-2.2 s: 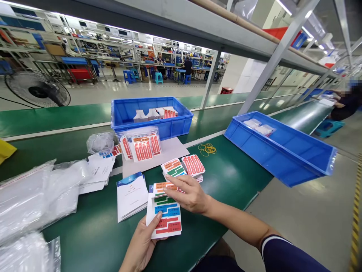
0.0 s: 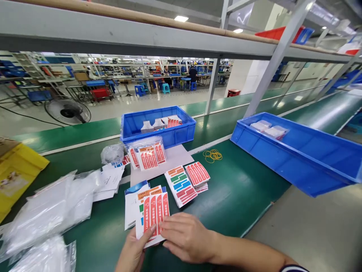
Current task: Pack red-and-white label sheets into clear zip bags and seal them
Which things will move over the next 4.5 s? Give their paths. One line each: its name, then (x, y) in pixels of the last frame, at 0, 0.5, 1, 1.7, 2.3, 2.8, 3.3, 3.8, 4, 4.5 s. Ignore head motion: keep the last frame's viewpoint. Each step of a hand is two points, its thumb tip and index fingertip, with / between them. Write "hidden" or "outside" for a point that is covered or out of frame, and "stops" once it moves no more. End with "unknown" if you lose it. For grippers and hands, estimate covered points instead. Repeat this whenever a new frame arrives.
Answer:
white and blue booklet: (152, 216) (159, 257) (159, 253) (164, 243) hidden hidden (162, 257) (178, 237) (188, 232) (198, 253)
red-and-white label sheet: (156, 215) (159, 259) (158, 253) (162, 251) (167, 268) (169, 271) (165, 264) (178, 245) (185, 238) (200, 259)
clear zip bag: hidden hidden hidden outside (137, 265) (155, 253) outside outside (148, 265) outside
left hand: (155, 228)/(156, 218) (151, 269)/(158, 269) outside outside (167, 263)/outside (166, 266)/(168, 268) outside outside (152, 267)/outside (178, 261)/(179, 271)
right hand: (167, 247)/(158, 236) (163, 261)/(158, 243) (167, 252)/(160, 253) (170, 244)/(167, 241) (166, 260)/(162, 265) (170, 261)/(168, 271) (170, 259)/(171, 268) (187, 238)/(181, 239) (199, 236)/(189, 231) (206, 249)/(199, 248)

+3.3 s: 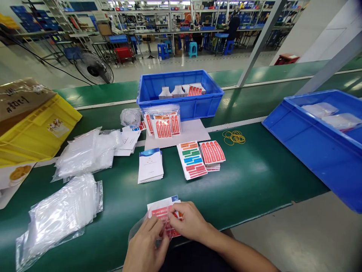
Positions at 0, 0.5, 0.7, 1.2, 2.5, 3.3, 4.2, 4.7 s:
white and blue booklet: (164, 214) (180, 204) (190, 204) (197, 221) (189, 226) hidden hidden hidden
red-and-white label sheet: (165, 221) (178, 211) (187, 209) (196, 226) (191, 234) (168, 220) (174, 203) (170, 204)
clear zip bag: (148, 227) (137, 221) (151, 217) (152, 229) (162, 217) (172, 219) (173, 201) (181, 192)
left hand: (164, 230)/(162, 237) (135, 224)/(130, 235) (154, 219)/(152, 229) (178, 220)/(177, 226) (184, 224)/(184, 231) (172, 203)/(175, 196) (164, 192)/(164, 197) unknown
right hand: (170, 217)/(170, 224) (189, 208)/(182, 206) (200, 211)/(192, 203) (205, 220)/(197, 217) (199, 234)/(192, 215) (180, 203)/(182, 205) (179, 187)/(177, 190) (173, 196)/(171, 195)

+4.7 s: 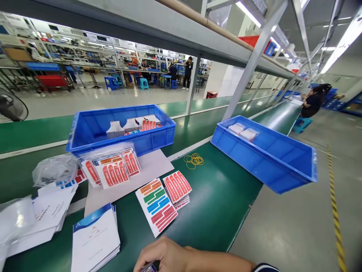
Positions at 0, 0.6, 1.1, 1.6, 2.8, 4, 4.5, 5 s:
red-and-white label sheet: outside outside outside outside outside (121, 171) (120, 165) (120, 165)
clear zip bag: (150, 267) outside outside outside outside (120, 168) (119, 163) (119, 163)
white and blue booklet: (95, 239) (95, 239) (95, 239) (95, 239) (95, 239) (95, 239) (94, 244) outside
right hand: outside outside outside outside outside (117, 185)/(101, 168) outside/(79, 226) outside

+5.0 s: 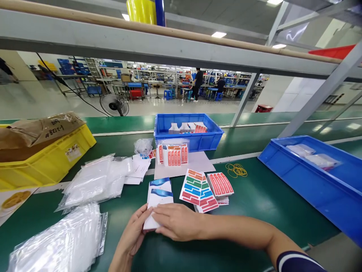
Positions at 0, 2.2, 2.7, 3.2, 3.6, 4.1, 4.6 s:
white and blue booklet: (158, 209) hidden hidden (181, 219) (181, 223) (184, 223) (185, 225)
multicolored sticker sheet: (192, 187) hidden hidden (191, 215) stops
right hand: (160, 225)/(154, 211) (225, 193)/(223, 190) (220, 190)/(222, 188) (222, 195)/(217, 188) (224, 190)/(220, 189) (221, 179)/(216, 168) (219, 179)/(215, 172)

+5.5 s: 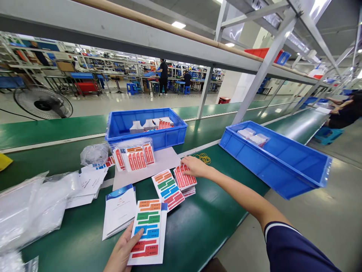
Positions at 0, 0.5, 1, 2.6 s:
white and blue booklet: (151, 234) (149, 244) (146, 265) (146, 271)
multicolored sticker sheet: (147, 230) (146, 226) (146, 266) hidden
red-and-white label sheet: (185, 177) (150, 237) (147, 268) outside
left hand: (149, 227)/(141, 216) (141, 232)/(143, 215) outside outside
right hand: (184, 173)/(182, 166) (153, 217)/(156, 218) (151, 263)/(147, 237) (146, 265)/outside

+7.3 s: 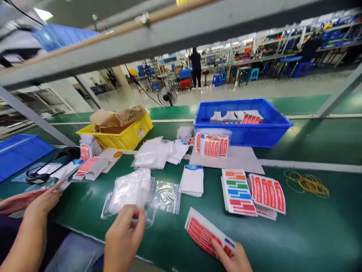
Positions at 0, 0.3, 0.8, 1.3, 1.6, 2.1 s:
white and blue booklet: hidden (220, 235) (226, 258) (227, 264) (224, 259) (213, 248)
red-and-white label sheet: hidden (216, 240) (221, 264) (222, 270) (220, 265) (210, 253)
clear zip bag: (136, 202) (176, 226) (183, 226) (186, 225) (187, 219) (193, 221)
left hand: (144, 213)/(141, 220) (187, 228)/(185, 238) (202, 238)/(200, 246) (204, 242)/(206, 244) (202, 239)/(204, 242) (205, 247)/(206, 254)

